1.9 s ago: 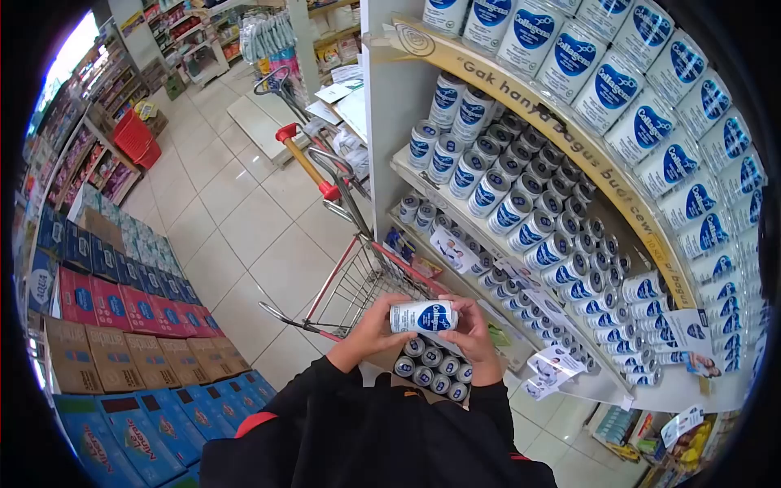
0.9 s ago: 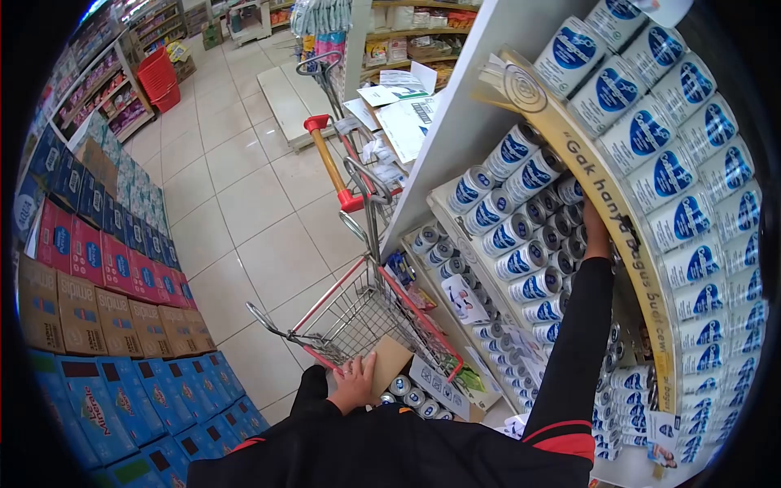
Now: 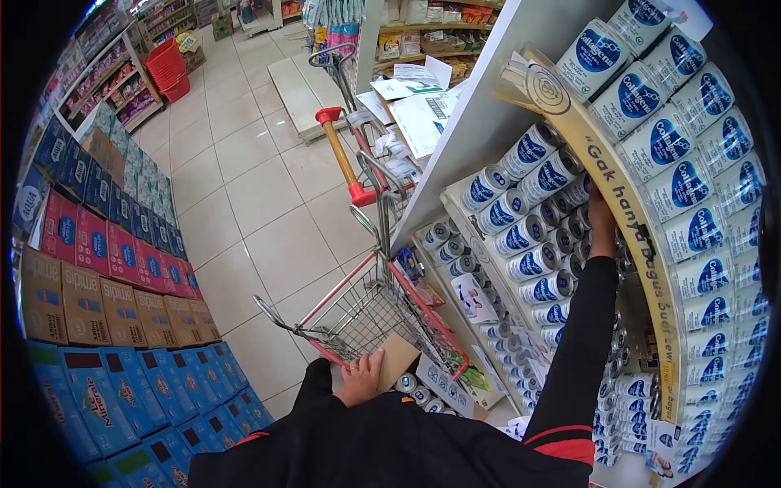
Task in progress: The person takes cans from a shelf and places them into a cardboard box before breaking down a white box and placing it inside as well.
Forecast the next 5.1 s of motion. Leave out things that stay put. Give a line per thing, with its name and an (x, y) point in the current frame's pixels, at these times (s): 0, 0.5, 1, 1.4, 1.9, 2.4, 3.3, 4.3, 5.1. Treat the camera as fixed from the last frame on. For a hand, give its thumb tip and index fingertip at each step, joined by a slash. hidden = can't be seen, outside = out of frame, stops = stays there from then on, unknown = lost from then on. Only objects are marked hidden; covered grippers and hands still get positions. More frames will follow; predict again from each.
white and blue milk can: hidden hidden (421, 399) (406, 380) (420, 404) (423, 446) (431, 435) (580, 198) (575, 196)
left hand: (386, 390)/(378, 350) (384, 400)/(382, 351) (381, 405)/(380, 362) (377, 405)/(379, 363) (373, 404)/(377, 363) (395, 411)/(398, 400) (400, 448)/(421, 425) (362, 387)/(364, 373) (360, 389)/(363, 375)
right hand: (588, 188)/(605, 180) (477, 403)/(483, 387) (409, 404)/(422, 392) (393, 387)/(413, 370) (419, 416)/(437, 400) (428, 467)/(436, 463) (456, 436)/(461, 416) (590, 190)/(605, 183) (584, 191)/(603, 184)

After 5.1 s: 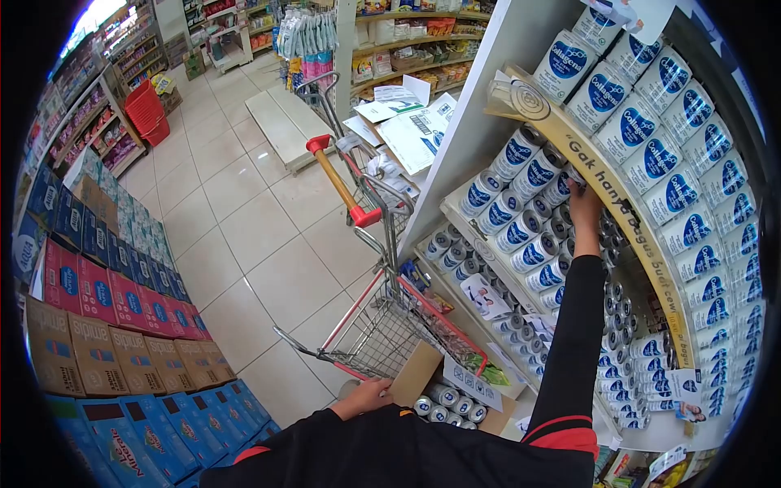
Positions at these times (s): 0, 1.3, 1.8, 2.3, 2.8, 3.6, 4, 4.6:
white and blue milk can: hidden hidden (424, 399) (423, 398) (446, 406) (451, 397) (578, 223) (555, 197)
left hand: (393, 399)/(392, 385) (340, 395)/(340, 382) (322, 393)/(322, 381) (335, 389)/(337, 378) (334, 386)/(337, 371) (416, 420)/(420, 390) (368, 391)/(365, 369) (352, 386)/(349, 371)
right hand: (569, 180)/(585, 171) (415, 411)/(431, 395) (416, 410)/(423, 396) (412, 408)/(422, 395) (456, 411)/(465, 401) (469, 410)/(486, 386) (579, 229)/(607, 214) (560, 192)/(577, 175)

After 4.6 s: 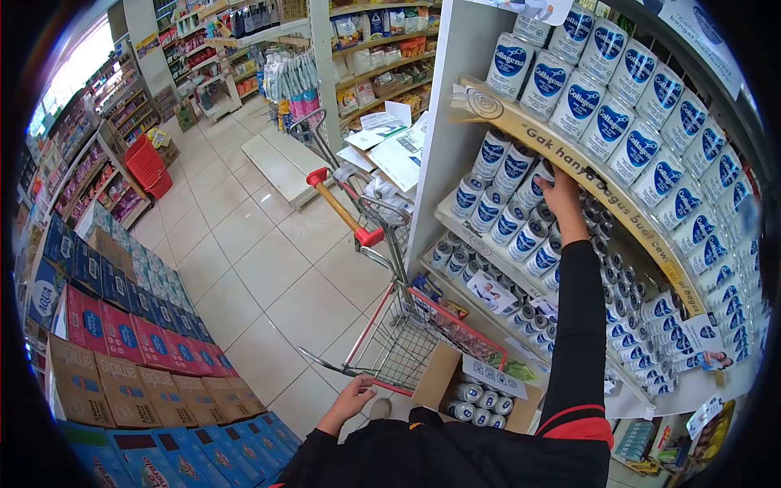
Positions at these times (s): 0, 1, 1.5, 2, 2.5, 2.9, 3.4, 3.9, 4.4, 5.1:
white and blue milk can: hidden hidden (473, 396) (473, 396) (472, 394) (484, 409) (545, 399) (613, 236) (585, 175) hidden
left hand: (376, 391)/(373, 378) (371, 399)/(369, 386) (423, 408)/(427, 392) (444, 438)/(449, 408) (442, 438)/(439, 410) (442, 437)/(439, 409) (443, 426)/(446, 406) (445, 420)/(445, 409) (452, 407)/(448, 406) (454, 407)/(459, 393)
right hand: (537, 179)/(550, 159) (547, 230)/(571, 206) (508, 421)/(510, 415) (471, 431)/(476, 429) (460, 399)/(489, 381) (487, 412)/(501, 399) (545, 411)/(566, 394) (625, 241)/(623, 235) (599, 180)/(599, 174) (582, 161)/(581, 155)

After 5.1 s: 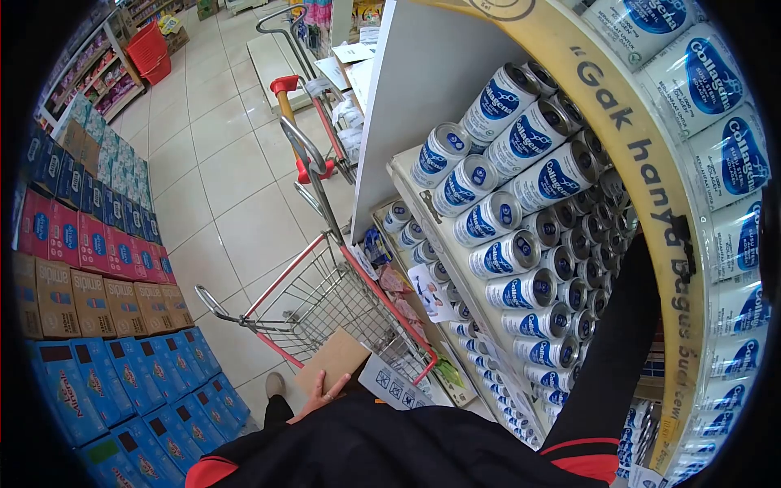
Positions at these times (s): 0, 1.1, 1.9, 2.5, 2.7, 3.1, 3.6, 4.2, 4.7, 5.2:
white and blue milk can: hidden hidden (356, 420) (350, 410) (359, 421) (414, 443) (577, 431) (622, 195) (611, 181) (614, 178)
left hand: (344, 410)/(354, 397) (344, 412)/(341, 408) (328, 421)/(332, 414) (320, 435)/(330, 414) (320, 435)/(332, 413) (324, 432)/(332, 411) (325, 427)/(335, 408) (326, 422)/(336, 413) (333, 408)/(343, 404) (332, 409)/(341, 407)
right hand: (626, 181)/(628, 172) (618, 234)/(622, 221) (387, 446)/(397, 434) (346, 417)/(366, 403) (363, 431)/(380, 415) (435, 458)/(428, 441) (585, 459)/(583, 439) (638, 193)/(645, 187) (638, 201)/(647, 192) (637, 174)/(647, 162)

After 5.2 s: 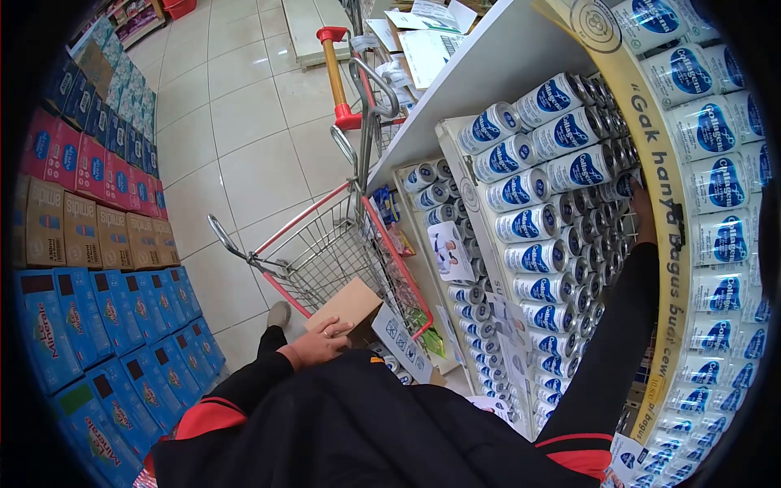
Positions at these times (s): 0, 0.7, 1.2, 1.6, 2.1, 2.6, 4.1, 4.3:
white and blue milk can: hidden hidden hidden hidden (388, 372) (379, 369) (578, 368) (615, 308)
left hand: (335, 356)/(344, 355) (340, 359)/(349, 357) (339, 362)/(345, 360) (327, 374)/(342, 365) stops
right hand: (640, 188)/(651, 181) (637, 190)/(650, 177) (639, 207)/(649, 188) (536, 398)/(527, 382) (402, 398)/(408, 388) (381, 371)/(395, 356) (571, 388)/(591, 379) (610, 321)/(640, 317)

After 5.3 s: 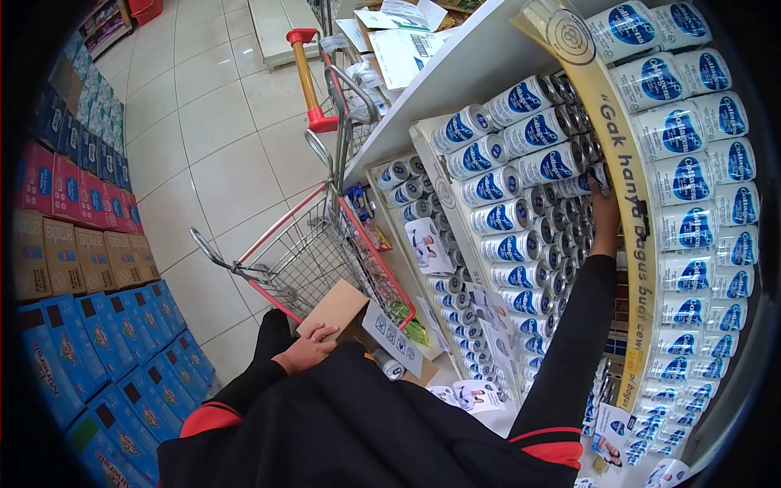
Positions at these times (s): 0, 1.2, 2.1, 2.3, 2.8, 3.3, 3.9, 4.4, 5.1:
white and blue milk can: hidden hidden hidden hidden hidden (370, 386) (360, 369) (381, 382) (414, 385)
left hand: (327, 356)/(335, 350) (328, 358)/(334, 355) (327, 357)/(336, 350) (328, 358)/(337, 352) (324, 361)/(334, 355) (324, 377)/(335, 363) (323, 379)/(332, 362) (324, 379)/(338, 360) (384, 395)/(394, 365)
right hand: (589, 180)/(613, 171) (588, 189)/(604, 176) (588, 175)/(609, 173) (586, 175)/(610, 172) (571, 222)/(583, 210) (390, 384)/(391, 380) (353, 371)/(369, 363) (384, 392)/(402, 375) (425, 409)/(453, 374)

